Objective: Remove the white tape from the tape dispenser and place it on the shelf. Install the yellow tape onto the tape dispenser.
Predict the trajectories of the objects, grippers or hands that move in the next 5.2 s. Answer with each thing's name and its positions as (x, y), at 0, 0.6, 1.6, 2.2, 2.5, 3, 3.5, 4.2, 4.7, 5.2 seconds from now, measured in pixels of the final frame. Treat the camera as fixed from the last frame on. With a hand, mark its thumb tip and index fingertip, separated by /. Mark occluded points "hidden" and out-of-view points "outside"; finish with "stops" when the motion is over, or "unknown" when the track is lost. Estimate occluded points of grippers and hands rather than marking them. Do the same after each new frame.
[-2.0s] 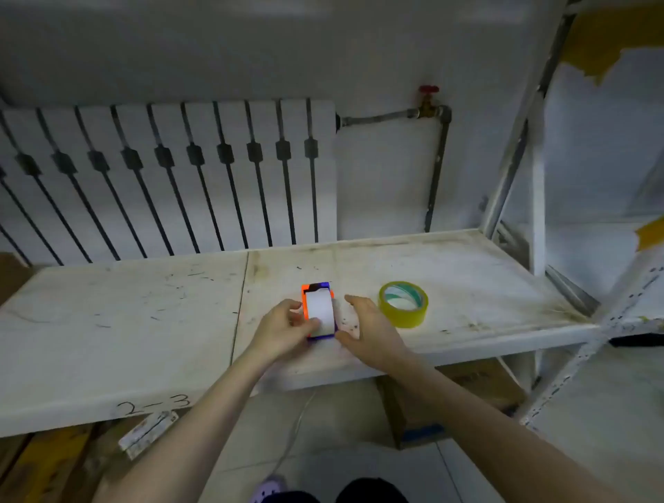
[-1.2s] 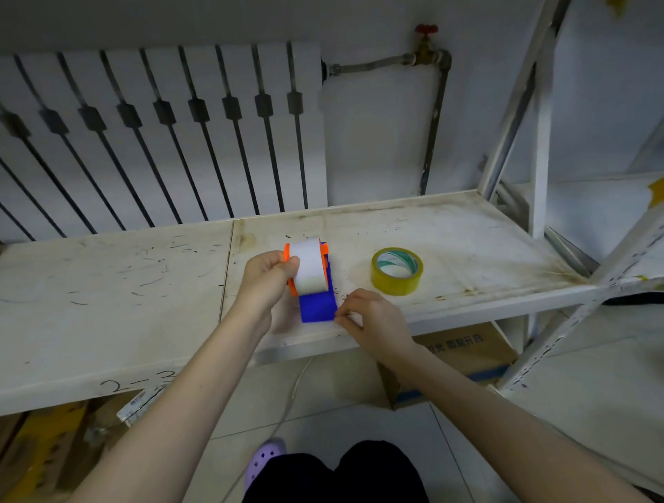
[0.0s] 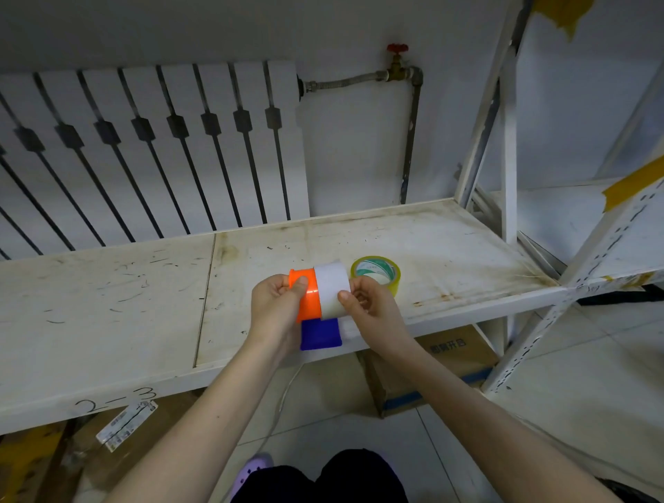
orange and blue tape dispenser: (311, 308) (313, 305) (298, 300) (297, 281) (298, 279) (298, 284) (303, 304) (319, 283) (320, 297) (315, 313)
white tape roll: (333, 289) (429, 251) (432, 266) stops
yellow tape roll: (376, 276) (376, 276) (365, 278) (356, 269) (337, 279) (332, 288) (309, 296) (302, 288) (303, 305) (301, 317)
left hand: (303, 276)/(305, 283) (309, 278)/(309, 284) (293, 282)/(296, 285) (297, 288)/(299, 283) (300, 288)/(299, 280) (300, 292)/(299, 284) (301, 279)/(310, 295) (300, 290)/(306, 283) (296, 324)/(301, 307) (287, 334)/(299, 319)
right hand: (338, 291)/(343, 296) (431, 247)/(436, 245) (371, 287)/(369, 277) (377, 271)/(366, 276) (358, 279)/(344, 284) (347, 289)/(335, 297) (316, 302)/(321, 266) (332, 304)/(310, 319) (330, 319)/(327, 325) (299, 306)/(303, 278)

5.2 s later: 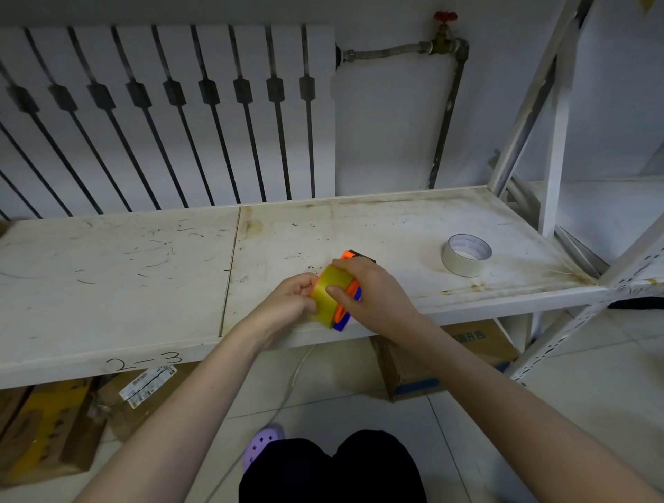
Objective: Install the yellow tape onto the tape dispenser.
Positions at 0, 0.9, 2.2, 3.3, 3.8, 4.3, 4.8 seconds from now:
orange and blue tape dispenser: (345, 292) (345, 291) (349, 280) (340, 305) (343, 302) stops
left hand: (316, 312)/(328, 298) (311, 288)/(315, 284) (321, 289)/(325, 292) (322, 282)/(324, 286) (323, 281)/(326, 283) (321, 288)/(325, 291) (316, 294)/(322, 292)
right hand: (330, 284)/(334, 257) (320, 309)/(327, 271) (324, 303)/(337, 272) (315, 333)/(323, 270) (316, 326)/(326, 266) (316, 320)/(329, 267) (316, 317)/(330, 266)

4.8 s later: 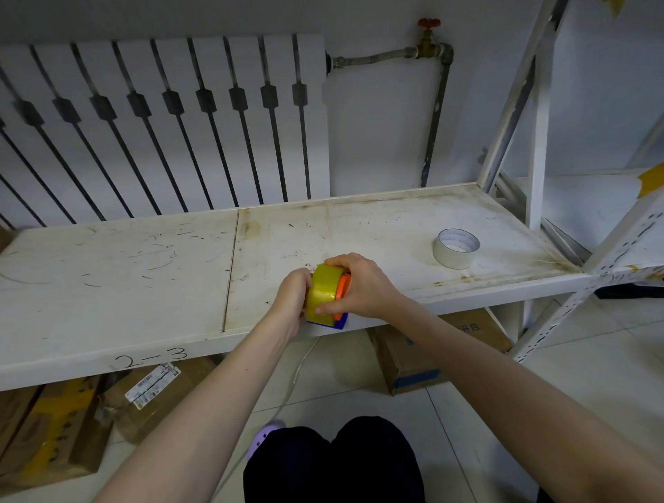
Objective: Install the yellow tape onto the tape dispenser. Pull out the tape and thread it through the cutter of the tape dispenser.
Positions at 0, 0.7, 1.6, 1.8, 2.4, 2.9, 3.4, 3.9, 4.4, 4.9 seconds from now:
orange and blue tape dispenser: (340, 294) (340, 293) (340, 295) (340, 294) (338, 296) (334, 307) (324, 306) (334, 293) (326, 296) (328, 296)
yellow tape roll: (326, 294) (326, 293) (324, 295) (324, 294) (326, 294) (324, 300) (318, 285) (316, 282) (304, 290) (313, 284)
left hand: (313, 287)/(318, 285) (312, 298)/(324, 288) (317, 284)/(322, 282) (317, 291)/(320, 287) (321, 270)/(329, 281) (312, 307)/(328, 293) (337, 294)/(330, 275) (331, 301)/(317, 264) (311, 308)/(298, 274) (333, 285)/(310, 263)
right hand: (313, 308)/(325, 261) (314, 307)/(327, 260) (313, 306)/(327, 261) (313, 304)/(327, 260) (316, 297)/(333, 265) (319, 269)/(317, 270) (329, 257)/(326, 261) (341, 219)/(333, 239) (391, 239)/(387, 243) (372, 236)/(381, 225)

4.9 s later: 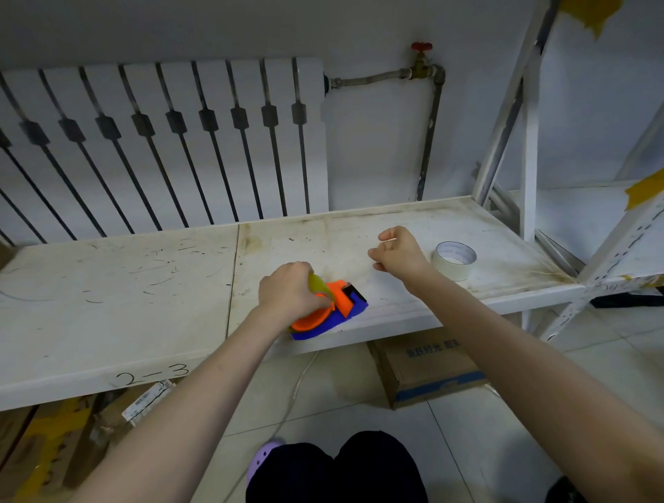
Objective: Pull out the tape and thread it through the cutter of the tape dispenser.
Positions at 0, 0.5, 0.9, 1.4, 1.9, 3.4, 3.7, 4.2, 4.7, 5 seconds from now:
orange and blue tape dispenser: (330, 310) (330, 312) (314, 319) (328, 320) (331, 318) (318, 313) (319, 312) (321, 309) stops
yellow tape roll: (314, 298) (313, 300) (289, 314) (293, 314) (279, 303) (272, 285) (272, 285) (274, 286) stops
left hand: (334, 299)/(311, 277) (332, 305)/(314, 280) (305, 313)/(298, 286) (316, 323)/(329, 280) (326, 319)/(328, 310) (313, 312)/(325, 302) (312, 316)/(321, 306) (306, 313)/(323, 300) (305, 318)/(335, 288) (300, 325)/(319, 295)
right hand: (371, 250)/(380, 239) (351, 214)/(362, 194) (386, 263)/(402, 248) (386, 300)/(396, 293) (376, 292)/(390, 284) (359, 305)/(363, 307) (355, 315)/(360, 318) (361, 302)/(364, 309) (364, 295)/(366, 300) (365, 296)/(369, 302)

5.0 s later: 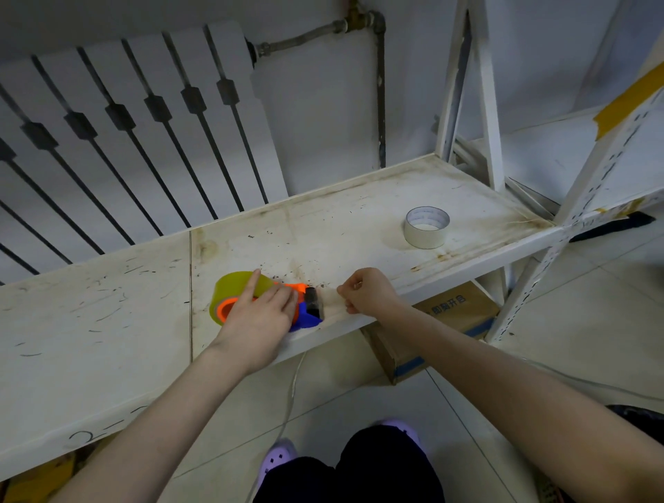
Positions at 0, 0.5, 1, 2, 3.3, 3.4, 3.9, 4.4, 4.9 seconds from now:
orange and blue tape dispenser: (295, 308) (294, 308) (314, 284) (301, 285) (283, 274) (284, 272) (307, 265) (347, 253) (376, 226)
yellow tape roll: (238, 297) (238, 297) (245, 293) (288, 297) (283, 300) (288, 298) (321, 292) (366, 273) (371, 245)
left hand: (272, 333)/(288, 295) (316, 323)/(305, 297) (327, 304)/(313, 265) (324, 293)/(299, 252) (292, 242)/(258, 244) (281, 228)/(259, 244) (271, 225)/(286, 245) (296, 252)/(309, 268) (314, 264)/(320, 262)
right hand: (339, 286)/(344, 291) (339, 289)/(348, 292) (349, 258)/(359, 248) (337, 250)/(339, 254) (281, 324)/(289, 266) (273, 341)/(298, 248) (309, 312)/(322, 241) (354, 286)/(363, 234) (357, 261)/(388, 222)

